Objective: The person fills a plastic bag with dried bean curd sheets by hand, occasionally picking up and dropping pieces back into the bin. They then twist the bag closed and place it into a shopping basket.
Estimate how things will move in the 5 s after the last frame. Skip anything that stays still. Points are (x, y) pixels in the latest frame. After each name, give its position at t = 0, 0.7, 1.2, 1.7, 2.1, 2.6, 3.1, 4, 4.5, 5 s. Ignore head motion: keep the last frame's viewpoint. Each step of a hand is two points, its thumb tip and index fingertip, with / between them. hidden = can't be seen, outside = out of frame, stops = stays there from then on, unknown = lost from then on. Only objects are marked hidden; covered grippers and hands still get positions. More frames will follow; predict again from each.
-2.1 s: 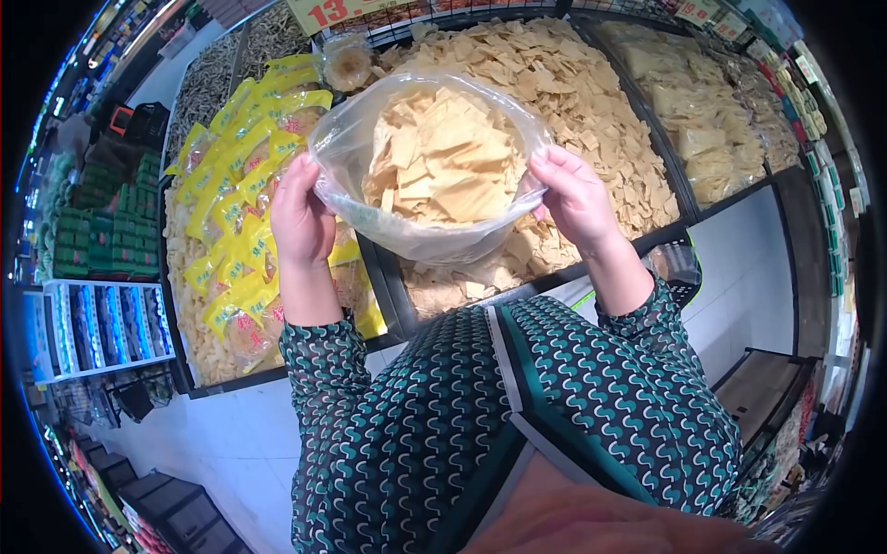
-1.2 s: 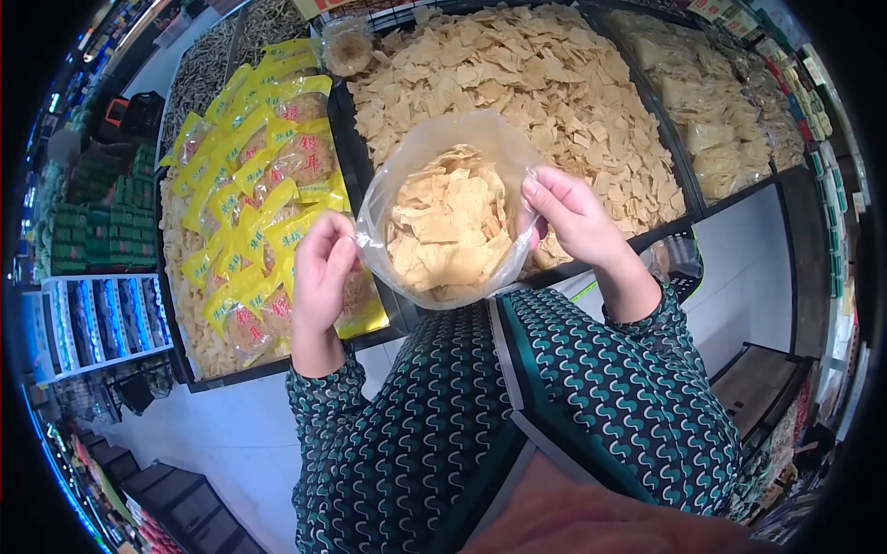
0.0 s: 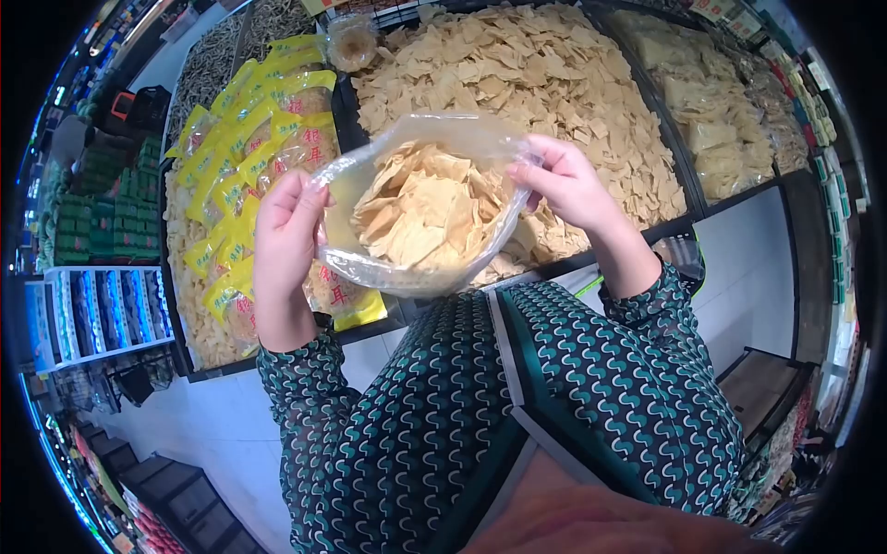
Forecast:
clear plastic bag: (423, 205) (445, 180) (442, 206) (441, 185) (432, 193) (440, 206) (446, 206) (445, 236) (624, 329) (663, 437)
left hand: (321, 180)/(323, 203) (362, 166)/(353, 193) (391, 150)/(377, 129) (326, 144)/(320, 173) (317, 161)/(315, 187) (357, 195)/(345, 196) (398, 222)/(365, 169) (380, 183)/(374, 190) (538, 330)/(526, 305) (660, 447)/(669, 446)
right hand: (514, 169)/(515, 175) (495, 256)/(494, 225) (529, 281)/(521, 268) (558, 221)/(562, 204) (543, 212)/(542, 197) (529, 238)/(529, 212) (456, 196)/(467, 116) (475, 193)/(490, 186) (622, 361)/(655, 360) (641, 447)/(684, 413)

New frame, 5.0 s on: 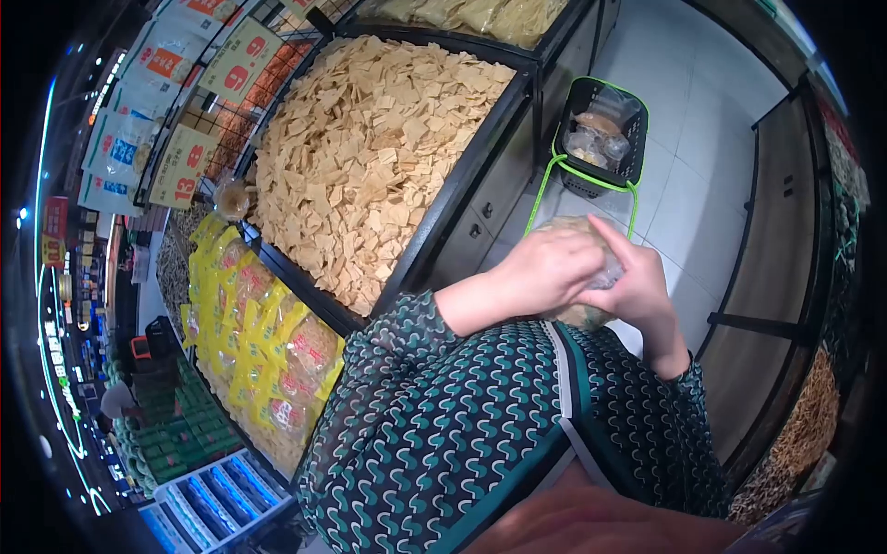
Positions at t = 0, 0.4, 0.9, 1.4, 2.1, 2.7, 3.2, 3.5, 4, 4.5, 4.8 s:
clear plastic bag: (582, 266) (643, 276) (612, 257) (416, 216) (338, 179) (295, 140) (309, 109) (324, 84) (352, 66) (385, 63) (316, 75)
left hand: (590, 279)/(592, 269) (680, 305)/(683, 291) (575, 198)/(595, 206) (359, 214)/(395, 200) (295, 258)/(310, 204) (287, 186)/(313, 156) (289, 147)/(316, 123) (299, 120)/(330, 97) (320, 91)/(350, 75) (348, 79)/(374, 71) (285, 107)/(306, 91)
right hand: (571, 297)/(589, 221) (667, 291)/(667, 282) (679, 248)/(676, 237) (417, 181)/(402, 73) (399, 217)/(400, 179) (338, 134)/(358, 87) (348, 91)/(359, 58) (365, 60)/(379, 32) (387, 37)/(399, 7) (424, 34)/(438, 9) (346, 38)/(354, 7)

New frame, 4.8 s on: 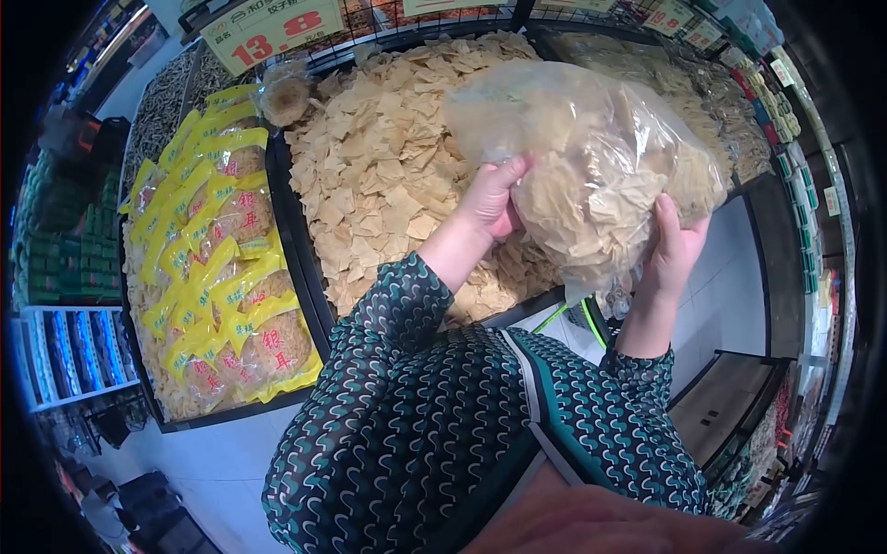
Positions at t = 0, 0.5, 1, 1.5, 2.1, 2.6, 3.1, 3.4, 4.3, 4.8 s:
clear plastic bag: (589, 169) (535, 119) (608, 144) (586, 133) (576, 98) (594, 90) (614, 103) (638, 123) (604, 242) (519, 259)
left hand: (524, 154)/(547, 149) (463, 105)/(498, 103) (539, 104)/(578, 119) (494, 109)/(570, 120) (478, 96)/(563, 101) (480, 103)/(559, 112) (490, 115)/(572, 137) (479, 121)/(566, 139) (556, 302)/(582, 307) (430, 277)/(457, 253)
right hand: (661, 197)/(688, 170) (639, 112)/(657, 83) (697, 134)/(692, 117) (689, 85)/(668, 73) outside/(634, 7) outside outside/(696, 19) (777, 52)/(745, 34) (632, 280)/(660, 220) (603, 315)/(603, 277)

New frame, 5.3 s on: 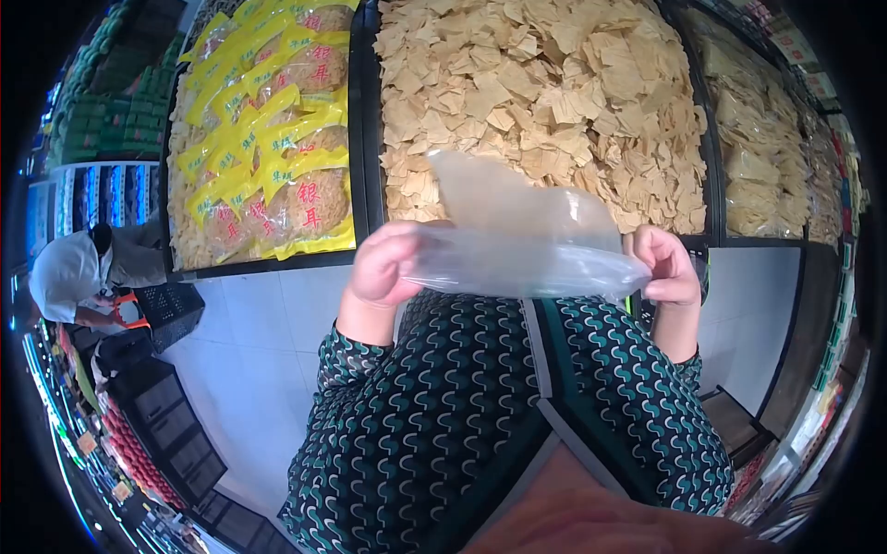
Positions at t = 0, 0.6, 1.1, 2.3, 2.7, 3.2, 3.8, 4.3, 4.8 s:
clear plastic bag: (524, 242) (465, 242) (419, 204) (421, 180) (459, 160) (514, 152) (521, 164) stops
handful of dried bean curd sheets: hidden hidden hidden hidden hidden hidden (638, 46) (534, 142) (517, 176)
left hand: (409, 247)/(435, 258) (390, 293)/(385, 250) (415, 277)/(370, 216) (409, 185)/(384, 141) (462, 158)/(428, 108) (497, 143)/(471, 112) (451, 187)/(410, 145) (305, 254)/(316, 261) (321, 246)/(316, 253)
right hand: (644, 281)/(651, 265) (543, 197)/(509, 172) (489, 199)/(489, 146) (482, 127)/(447, 84) (486, 197)/(482, 173) (626, 75)/(644, 23) (647, 41)/(657, 22) (548, 135)/(552, 109) (512, 188)/(501, 165)

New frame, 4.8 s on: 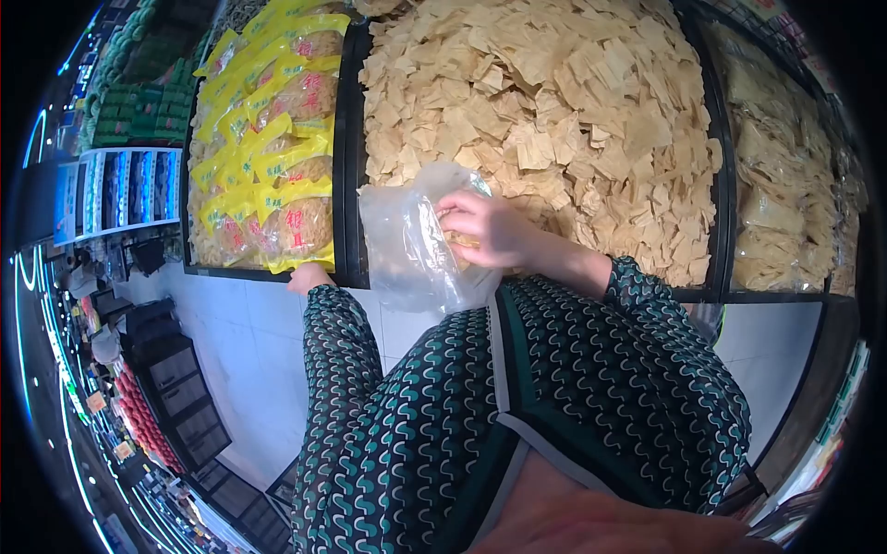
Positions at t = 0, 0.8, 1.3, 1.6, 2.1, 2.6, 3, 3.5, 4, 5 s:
handful of dried bean curd sheets: hidden (589, 67) (587, 74) (577, 103) (454, 230) hidden hidden hidden hidden hidden
handful of dried bean curd sheets: hidden hidden hidden hidden hidden (526, 48) (523, 43) (577, 29) (498, 188) (455, 224)
right hand: (456, 244)/(443, 221) (580, 86)/(607, 34) (588, 93)/(593, 60) (584, 115)/(582, 81) (443, 260)/(425, 223) (517, 84)/(544, 33) (513, 71)/(519, 36) (579, 53)/(591, 36) (524, 201)/(510, 184) (467, 235)/(459, 190)

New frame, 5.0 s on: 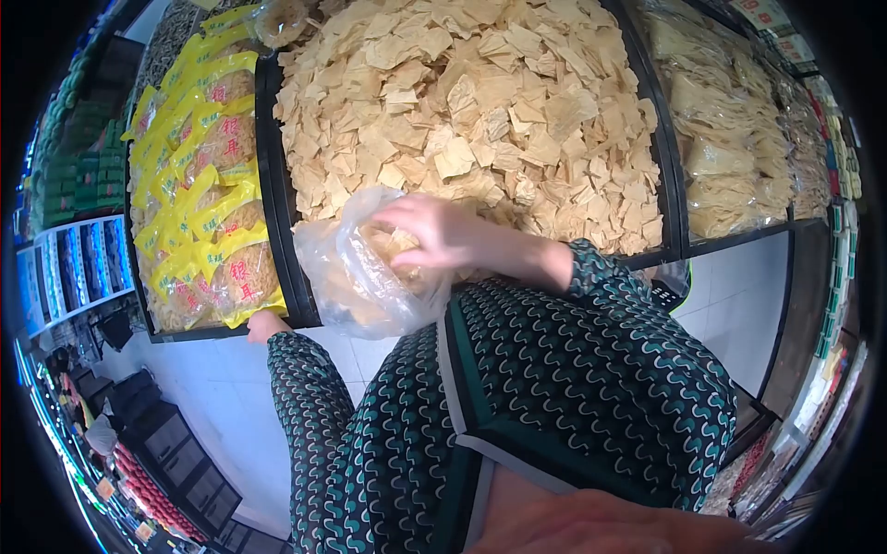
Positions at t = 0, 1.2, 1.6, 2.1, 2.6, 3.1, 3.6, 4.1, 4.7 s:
handful of dried bean curd sheets: hidden (513, 117) (520, 117) (547, 118) (390, 254) hidden hidden hidden hidden
handful of dried bean curd sheets: hidden hidden hidden hidden hidden hidden (485, 127) (489, 132) (479, 159)
right hand: (403, 255)/(385, 211) (538, 128)/(528, 91) (539, 138)/(527, 92) (541, 136)/(545, 80) (390, 274)/(365, 239) (403, 272)/(377, 233) (494, 160)/(471, 102) (495, 148)/(488, 119) (494, 163)/(497, 134)

